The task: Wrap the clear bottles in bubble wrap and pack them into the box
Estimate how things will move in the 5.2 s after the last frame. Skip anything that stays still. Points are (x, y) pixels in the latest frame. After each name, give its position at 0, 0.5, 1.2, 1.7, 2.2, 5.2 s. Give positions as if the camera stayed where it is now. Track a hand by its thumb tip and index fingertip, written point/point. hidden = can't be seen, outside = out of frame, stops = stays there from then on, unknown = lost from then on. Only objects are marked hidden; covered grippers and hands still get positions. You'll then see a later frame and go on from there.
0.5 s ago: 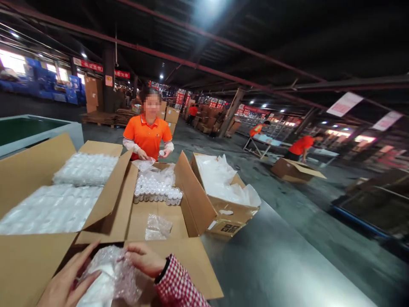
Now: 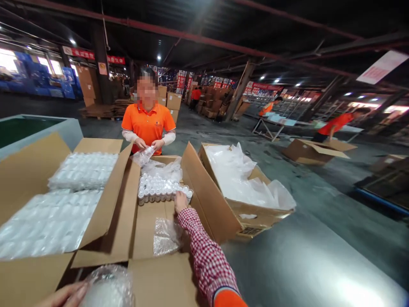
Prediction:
bubble wrap pouch: hidden hidden outside outside outside (91, 204)
small clear bottle with white cap: hidden (175, 200) outside outside outside hidden
right hand: (172, 197)/(173, 193) (175, 199)/(174, 196) outside outside outside (160, 243)/(157, 237)

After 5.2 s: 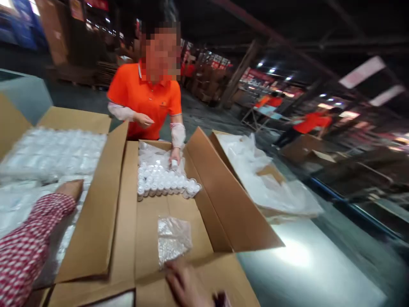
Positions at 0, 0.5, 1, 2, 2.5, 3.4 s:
bubble wrap pouch: (174, 239) (179, 250) (190, 276) outside outside (148, 291)

